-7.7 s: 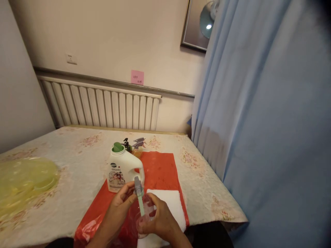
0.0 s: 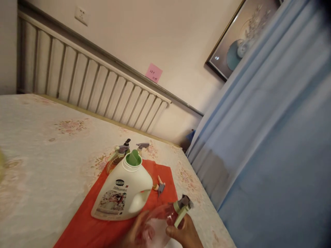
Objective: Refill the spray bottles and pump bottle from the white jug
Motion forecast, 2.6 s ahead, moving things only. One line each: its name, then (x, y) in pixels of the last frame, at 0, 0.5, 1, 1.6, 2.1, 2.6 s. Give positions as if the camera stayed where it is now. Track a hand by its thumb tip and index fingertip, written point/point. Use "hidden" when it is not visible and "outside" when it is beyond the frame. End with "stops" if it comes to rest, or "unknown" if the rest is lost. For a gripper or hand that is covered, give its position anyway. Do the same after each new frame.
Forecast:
clear pink spray bottle: (155, 226) (148, 229) (149, 233) (148, 236) stops
grey and green spray head with tube: (183, 205) (168, 212) (172, 216) (171, 212) (170, 208) (170, 208)
right hand: (167, 229)/(165, 212) (149, 237)/(152, 217) (161, 219)/(163, 216) (159, 219)/(165, 201) (156, 220)/(164, 197) (155, 220)/(164, 198)

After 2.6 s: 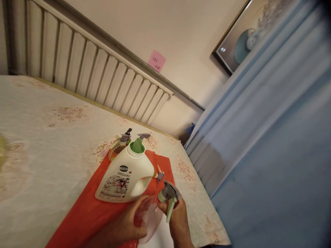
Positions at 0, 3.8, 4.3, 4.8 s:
clear pink spray bottle: (148, 217) (139, 222) (139, 225) (138, 229)
grey and green spray head with tube: (170, 193) (146, 195) stops
white jug with green spout: (126, 176) (124, 178) (113, 177) (125, 152)
left hand: (143, 233)/(152, 196) outside/(139, 203) unknown
right hand: (157, 203)/(164, 185) (141, 179)/(140, 172) (132, 178)/(135, 173) (150, 157)/(154, 155)

